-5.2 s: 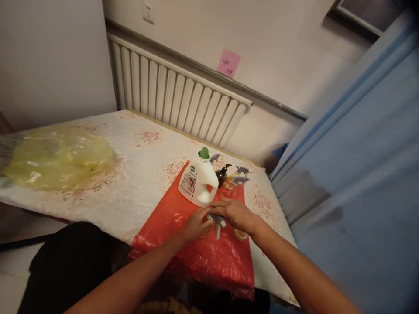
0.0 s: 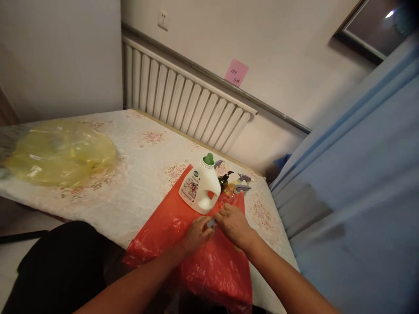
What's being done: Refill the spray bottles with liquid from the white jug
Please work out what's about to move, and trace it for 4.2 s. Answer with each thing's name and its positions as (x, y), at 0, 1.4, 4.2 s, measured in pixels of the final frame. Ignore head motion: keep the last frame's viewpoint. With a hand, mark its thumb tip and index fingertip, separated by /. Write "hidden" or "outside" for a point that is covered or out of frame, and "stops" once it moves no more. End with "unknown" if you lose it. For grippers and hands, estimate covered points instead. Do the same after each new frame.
right hand: (213, 222)/(219, 224) (222, 217)/(220, 206) (212, 223)/(218, 220)

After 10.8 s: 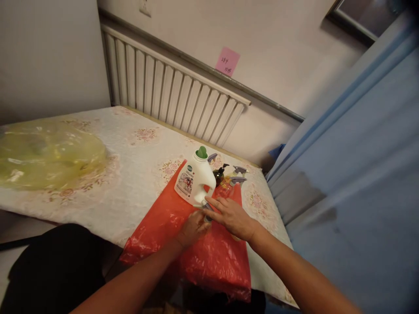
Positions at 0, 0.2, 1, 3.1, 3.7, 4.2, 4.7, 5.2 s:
right hand: (216, 214)/(204, 210) (211, 215)/(207, 212) (208, 215)/(212, 215) (210, 219)/(215, 220) (224, 220)/(214, 208) (209, 217)/(208, 214) (211, 222)/(209, 215) (207, 218)/(208, 220)

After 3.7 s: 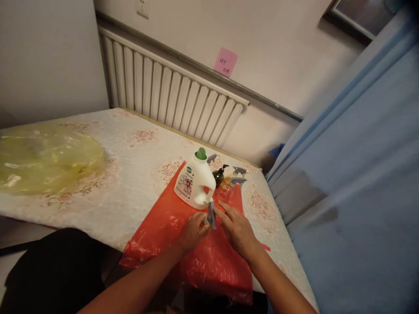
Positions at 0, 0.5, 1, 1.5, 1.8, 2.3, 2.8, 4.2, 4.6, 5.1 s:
clear yellow spray bottle: (206, 222) hidden hidden hidden hidden hidden hidden (203, 226) (201, 228) (205, 232)
grey and white trigger spray head: (212, 215) (207, 217) (214, 215) (213, 215) (211, 214) (212, 213) (215, 213) (213, 213) (218, 209) (233, 205)
right hand: (224, 221)/(214, 209) (209, 218)/(208, 215) (211, 224)/(209, 217) (207, 220)/(208, 221) (206, 219)/(208, 217) (207, 221)/(208, 216) (209, 222)/(207, 215) (206, 222)/(206, 216) (209, 218)/(211, 215) (225, 210)/(223, 207)

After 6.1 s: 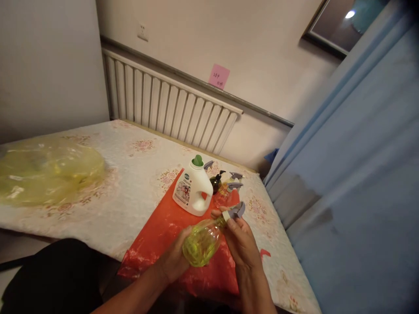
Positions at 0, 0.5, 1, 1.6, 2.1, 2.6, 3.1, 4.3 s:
clear yellow spray bottle: (203, 242) (204, 244) (204, 243) (206, 242) (205, 237) (208, 240) (206, 241) (210, 235)
left hand: (195, 224)/(211, 225) (195, 225)/(212, 227) (196, 223)/(213, 225) (198, 227)/(210, 224) (193, 223)/(205, 217) (198, 230)/(215, 236) (195, 230)/(210, 225) (193, 224)/(207, 218)

